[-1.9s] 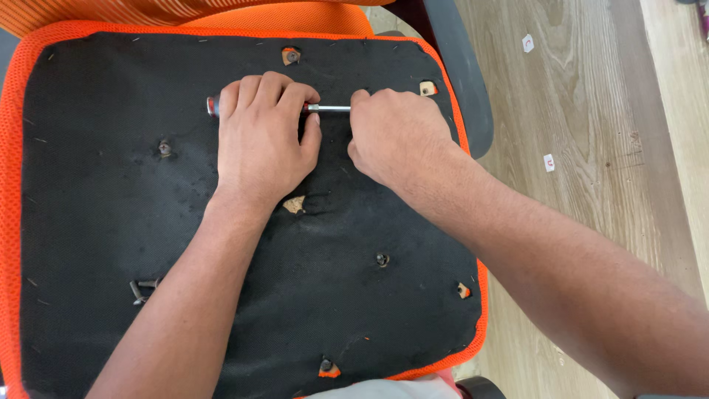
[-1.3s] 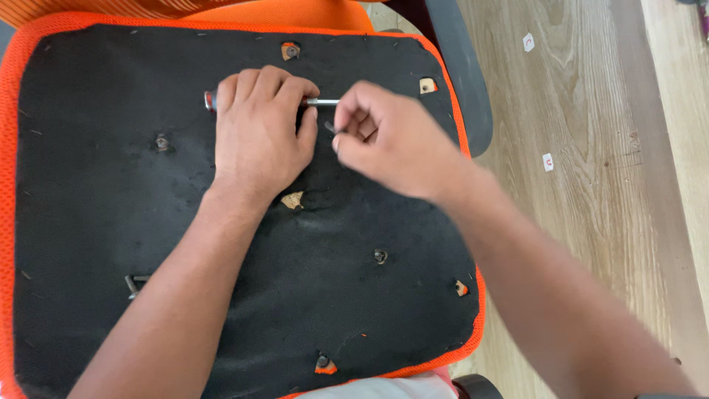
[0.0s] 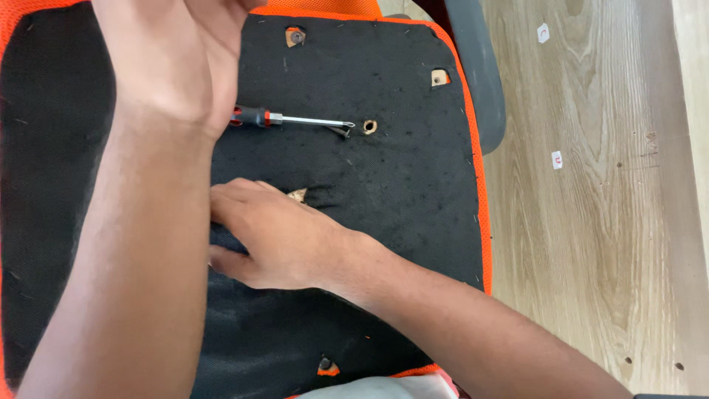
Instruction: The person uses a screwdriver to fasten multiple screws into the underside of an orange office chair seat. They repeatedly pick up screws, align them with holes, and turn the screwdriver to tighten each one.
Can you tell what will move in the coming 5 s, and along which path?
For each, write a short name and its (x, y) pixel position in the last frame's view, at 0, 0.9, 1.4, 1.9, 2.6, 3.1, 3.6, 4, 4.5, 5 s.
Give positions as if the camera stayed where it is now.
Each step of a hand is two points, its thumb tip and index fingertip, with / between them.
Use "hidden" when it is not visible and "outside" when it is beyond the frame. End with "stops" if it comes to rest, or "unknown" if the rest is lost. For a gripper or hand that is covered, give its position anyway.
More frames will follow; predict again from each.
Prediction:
red and black screwdriver: (257, 116) (257, 116) (257, 116) (201, 22) (190, 15) (185, 25) (133, 38) (138, 29) (152, 28) (182, 34)
short screw with washer: (162, 127) (162, 127) (162, 127) (162, 127) (185, 113) (184, 109) hidden hidden hidden hidden
right hand: (207, 265)/(182, 221) (168, 309)/(140, 291) (281, 132)/(278, 85) (255, 71)/(252, 61) (187, 60)/(174, 41) (185, 67)/(170, 46) (168, 87)/(155, 74) (162, 89)/(147, 61) (167, 85)/(148, 57) (168, 83)/(149, 43)

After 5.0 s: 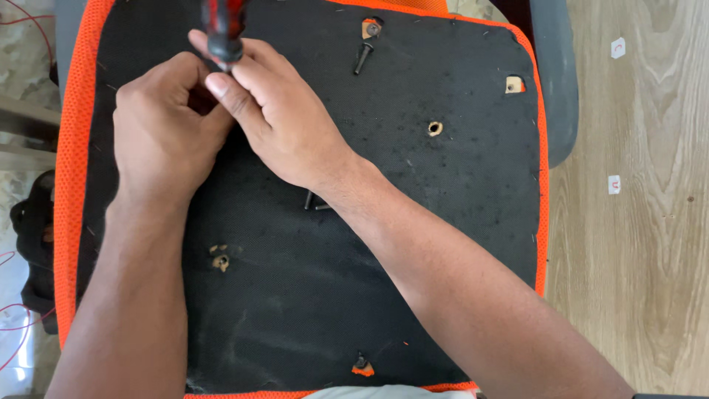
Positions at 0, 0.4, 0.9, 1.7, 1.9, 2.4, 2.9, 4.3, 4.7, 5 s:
red and black screwdriver: (224, 40) (240, 43) (252, 47) (337, 40) (339, 42) (340, 43) (339, 45) (347, 57) stops
left hand: (232, 85)/(210, 94) (231, 87)/(213, 94) (231, 99)/(216, 98) (241, 101)/(231, 81) (241, 106)/(231, 80) (245, 97)/(230, 74) (243, 90)/(233, 86) (231, 100)/(227, 88) (231, 102)/(215, 69) (232, 97)/(219, 68)
right hand: (210, 84)/(197, 47) (211, 82)/(197, 45) (219, 78)/(208, 56) (270, 60)/(258, 66) (269, 63)/(256, 68) (272, 64)/(258, 68) (273, 64)/(261, 68) (278, 80)/(268, 83) stops

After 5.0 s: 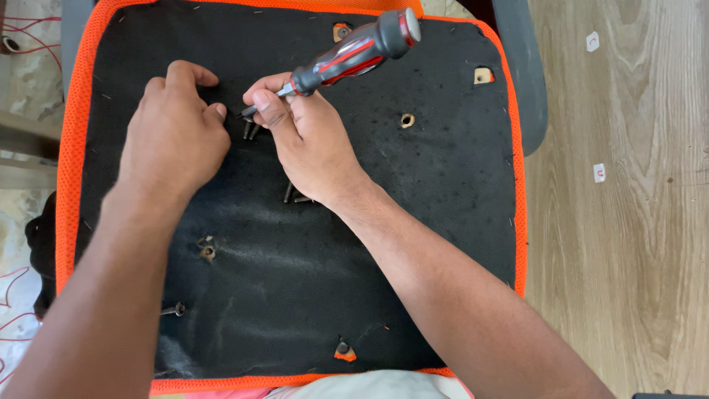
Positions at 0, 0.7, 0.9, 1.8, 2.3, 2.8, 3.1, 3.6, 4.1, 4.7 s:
red and black screwdriver: (325, 70) (331, 71) (329, 75) (343, 81) (459, 43) (458, 38) (444, 34) (424, 54) (365, 62) (386, 54)
short screw with washer: hidden hidden hidden hidden (330, 121) (348, 125) (356, 120) (359, 118) (356, 122) (353, 126)
left hand: (218, 110)/(204, 84) (219, 113)/(208, 97) (222, 102)/(208, 81) (203, 63)/(202, 59) (350, 130)/(340, 114) (352, 139)/(354, 124) (370, 137)/(348, 120) (372, 133)/(348, 125) (363, 127)/(343, 113) (335, 129)/(334, 119)
right hand: (259, 95)/(252, 100) (264, 96)/(257, 101) (264, 98)/(258, 103) (277, 100)/(267, 106) (396, 59)/(385, 69) (389, 57)/(381, 67) (387, 64)/(379, 75) (365, 89)/(365, 87) (340, 104)/(340, 89) (356, 106)/(361, 98)

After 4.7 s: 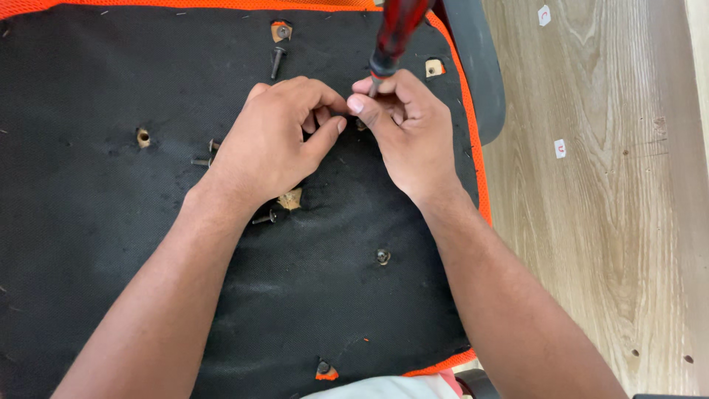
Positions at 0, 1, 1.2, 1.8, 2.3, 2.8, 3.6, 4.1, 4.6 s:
red and black screwdriver: (390, 50) (386, 47) (394, 56) (403, 47) (395, 45) (400, 52) (400, 52) (407, 53) (389, 53)
right hand: (359, 103)/(362, 94) (371, 96)/(371, 80) (366, 100)/(369, 78) (375, 93)/(373, 82) (372, 89)/(373, 74) (369, 97)/(378, 84) (375, 99)/(370, 84) (376, 95)/(369, 72) (367, 98)/(371, 85)

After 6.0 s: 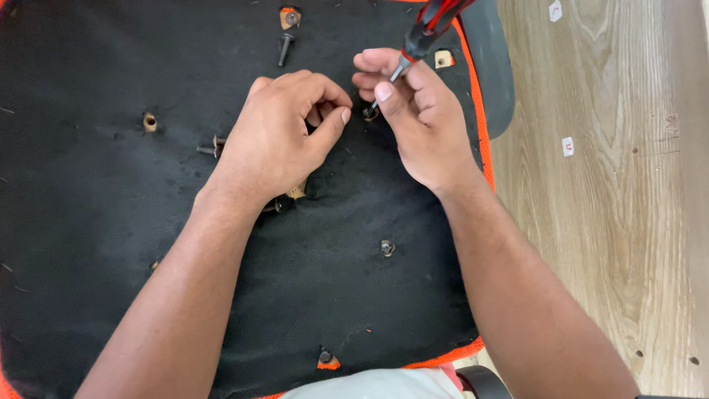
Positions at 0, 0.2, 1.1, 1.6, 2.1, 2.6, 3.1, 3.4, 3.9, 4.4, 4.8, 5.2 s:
red and black screwdriver: (420, 40) (420, 42) (405, 41) (420, 36) (417, 39) (430, 37) (419, 40) (420, 39) (420, 41) (422, 43) (424, 36) (430, 29)
short screw with washer: (219, 141) (219, 141) (219, 141) (219, 141) (219, 141) (219, 141) (187, 135) hidden hidden hidden hidden hidden
left hand: (346, 118)/(342, 115) (345, 118)/(342, 115) (347, 116)/(343, 113) (347, 118)/(344, 115) (347, 120)/(343, 118) (345, 119)/(341, 117) (313, 124)/(314, 105) (306, 191)/(286, 132) (284, 125)/(279, 127) (343, 85)/(349, 88) (261, 109)/(286, 83) (243, 96)/(255, 86)
right hand: (380, 89)/(371, 64) (371, 89)/(370, 71) (378, 93)/(377, 77) (387, 88)/(380, 70) (380, 84)/(384, 72) (381, 86)/(376, 71) (378, 91)/(372, 77) stops

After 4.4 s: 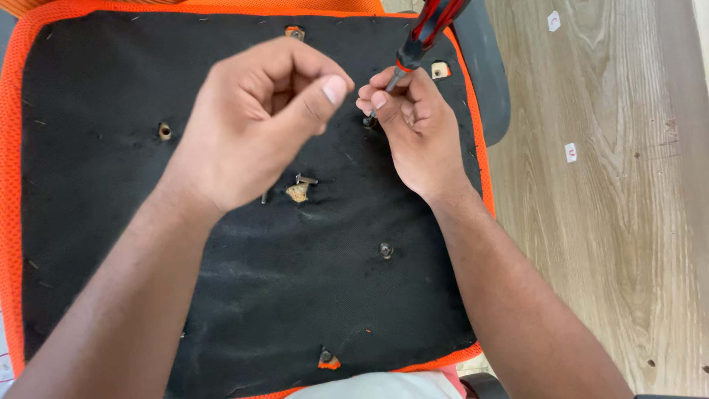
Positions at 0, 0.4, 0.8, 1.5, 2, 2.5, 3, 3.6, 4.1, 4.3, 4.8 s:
red and black screwdriver: (415, 49) (417, 42) (423, 35) (433, 32) (429, 29) (426, 32) (425, 32) (427, 31) (425, 35) (414, 14) outside
long dark screw: (286, 60) (286, 60) (286, 60) (291, 53) (311, 42) (313, 48) (308, 46) (308, 48) (298, 39) (299, 40) (309, 45)
left hand: (334, 88)/(341, 91) (263, 116)/(287, 91) (247, 105)/(258, 94) (281, 75)/(278, 48) (303, 57)/(302, 43) (308, 63)/(313, 34) (313, 61)/(312, 40) (317, 59)/(301, 42) (310, 52)/(293, 43) (307, 53)/(296, 36) (311, 55)/(297, 44)
right hand: (376, 94)/(374, 85) (376, 92)/(374, 84) (375, 92)/(373, 83) (382, 93)/(380, 83) (379, 95)/(375, 87) (377, 98)/(374, 89) (376, 98)/(373, 90) (377, 99)/(374, 90) (375, 102)/(372, 94) (368, 85)/(367, 76) (332, 7)/outside

